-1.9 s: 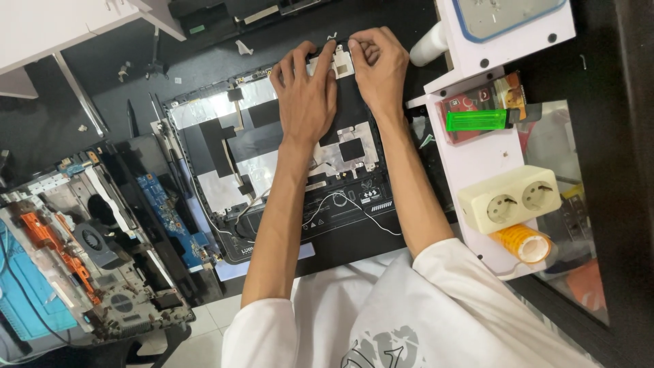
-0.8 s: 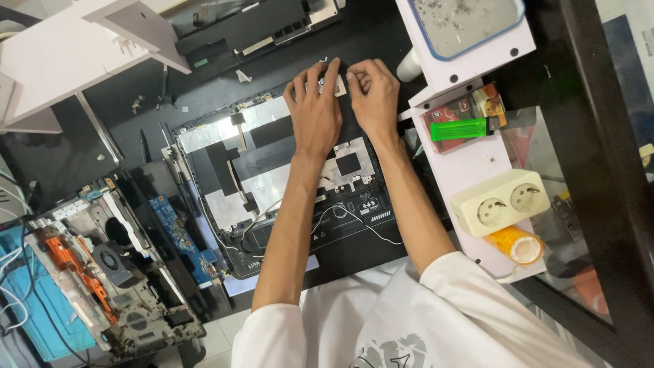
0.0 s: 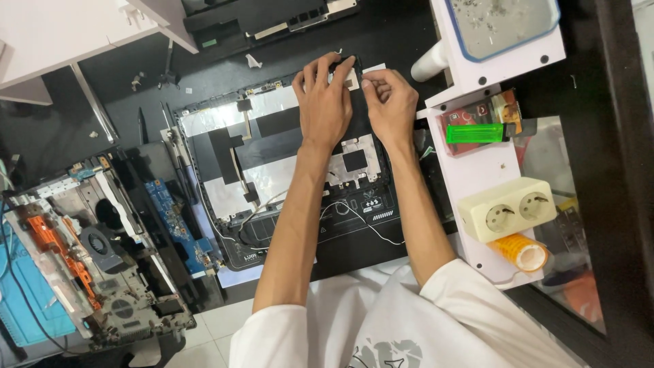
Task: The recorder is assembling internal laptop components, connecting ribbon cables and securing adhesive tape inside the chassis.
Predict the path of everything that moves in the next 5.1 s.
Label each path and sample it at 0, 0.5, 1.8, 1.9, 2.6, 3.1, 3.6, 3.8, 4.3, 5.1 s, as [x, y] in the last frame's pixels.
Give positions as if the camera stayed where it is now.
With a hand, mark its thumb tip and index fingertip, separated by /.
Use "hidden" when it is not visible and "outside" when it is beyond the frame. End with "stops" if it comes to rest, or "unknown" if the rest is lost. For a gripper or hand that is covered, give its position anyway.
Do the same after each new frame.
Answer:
thin black antenna wire: [363, 78] [361, 82] [363, 84] [362, 85] [363, 87] [363, 91] [362, 103] [363, 103] [363, 99] [372, 91]
left hand: [342, 88]/[350, 58] [340, 91]/[353, 62] [342, 89]/[350, 59] [341, 88]/[349, 59] [339, 88]/[343, 60] [339, 88]/[349, 62] [340, 95]/[349, 62] [339, 93]/[350, 63] [335, 100]/[353, 73] [335, 99]/[354, 73]
right hand: [365, 80]/[366, 76] [362, 84]/[363, 79] [364, 89]/[365, 81] [364, 90]/[365, 82] [364, 91]/[364, 84] [363, 98]/[366, 87] [364, 107]/[364, 98] [366, 106]/[365, 98] [365, 103]/[365, 96] [377, 95]/[377, 89]

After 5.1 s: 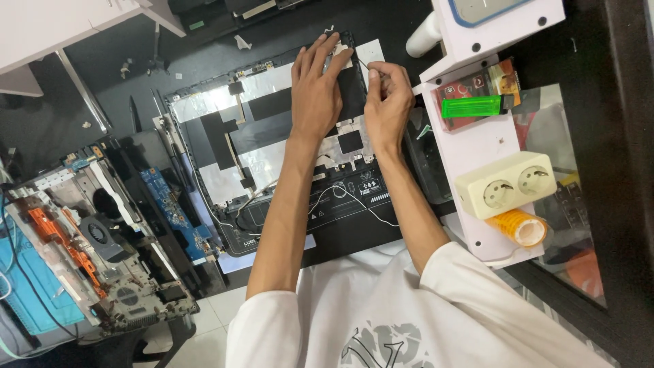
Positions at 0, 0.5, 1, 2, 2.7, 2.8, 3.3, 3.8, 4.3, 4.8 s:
thin black antenna wire: [367, 67] [361, 78] [357, 79] [363, 81] [360, 86] [361, 86] [363, 91] [363, 95] [365, 95] [369, 90]
left hand: [329, 79]/[348, 49] [331, 78]/[349, 50] [332, 78]/[349, 56] [333, 80]/[349, 63] [339, 85]/[354, 68] [339, 86]/[353, 69] [339, 89]/[353, 76] stops
right hand: [372, 72]/[372, 66] [363, 84]/[363, 77] [360, 85]/[359, 77] [364, 86]/[366, 80] [360, 91]/[363, 86] [360, 92]/[363, 88] [363, 95]/[367, 92] [364, 101]/[367, 97] [366, 99]/[370, 96] [371, 94]/[376, 94]

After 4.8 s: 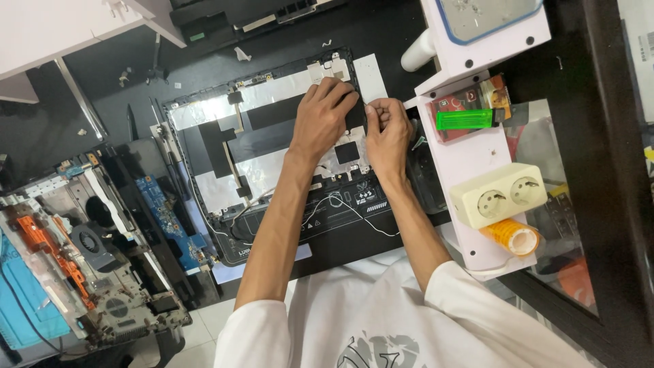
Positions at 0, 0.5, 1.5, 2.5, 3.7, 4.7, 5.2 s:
thin black antenna wire: [366, 105] [363, 110] [363, 109] [366, 125] [366, 124] [372, 125] [374, 139]
left hand: [341, 104]/[353, 94] [345, 107]/[357, 96] [347, 112]/[352, 102] [341, 124]/[357, 102] [249, 50]/[300, 42] [321, 93]/[326, 91] [358, 135]/[364, 115]
right hand: [368, 109]/[373, 109] [363, 113]/[367, 111] [365, 114]/[369, 109] [367, 129]/[370, 123] [365, 130]/[368, 123] [326, 149]/[328, 141] [373, 148]/[376, 135]

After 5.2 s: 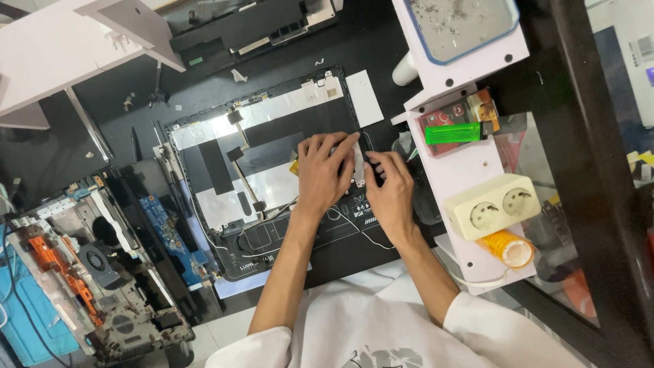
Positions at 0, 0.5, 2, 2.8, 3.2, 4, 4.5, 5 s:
left hand: [351, 154]/[355, 134] [346, 158]/[355, 135] [347, 161]/[360, 148] [348, 160]/[361, 148] [350, 161]/[361, 147] [352, 159]/[360, 140] [348, 163]/[362, 144] [347, 164]/[362, 150]

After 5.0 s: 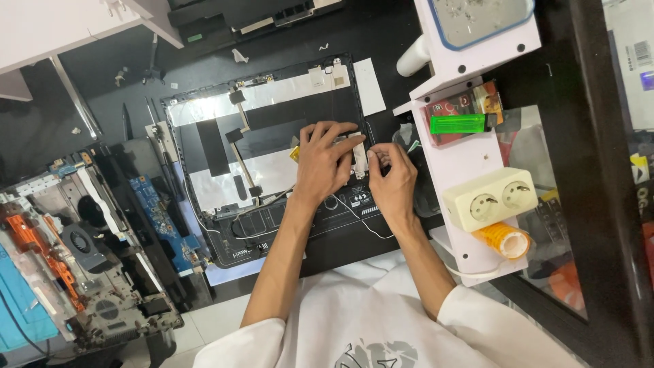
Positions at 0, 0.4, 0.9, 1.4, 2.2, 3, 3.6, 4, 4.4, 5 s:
left hand: [346, 152]/[362, 138] [346, 150]/[360, 137] [342, 147]/[353, 131] [289, 167]/[270, 141] [294, 157]/[279, 132] [351, 160]/[356, 134] [351, 160]/[355, 138] [352, 160]/[356, 141] [349, 161]/[357, 143] [346, 162]/[356, 144]
right hand: [370, 154]/[375, 150] [373, 151]/[377, 150] [370, 151]/[372, 147] [368, 151]/[369, 144] [364, 146]/[365, 139] [362, 148]/[364, 143] [364, 150]/[366, 146] [364, 151]/[367, 147] stops

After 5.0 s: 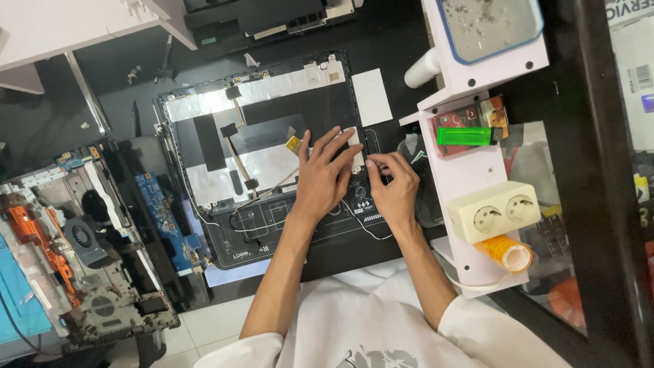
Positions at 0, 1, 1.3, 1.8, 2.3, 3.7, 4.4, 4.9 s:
thin black antenna wire: [367, 158] [368, 169] [369, 174] [369, 168] [369, 165] [367, 167] stops
left hand: [349, 163]/[360, 146] [347, 168]/[362, 159] [346, 170]/[363, 159] [345, 170]/[363, 159] [345, 170]/[362, 160] [349, 168]/[353, 155] [354, 187]/[356, 178] [352, 165]/[352, 159]
right hand: [370, 161]/[370, 155] [368, 171]/[377, 168] [369, 179]/[378, 178] [372, 173]/[375, 164] [371, 168]/[378, 156] [370, 170]/[375, 160] stops

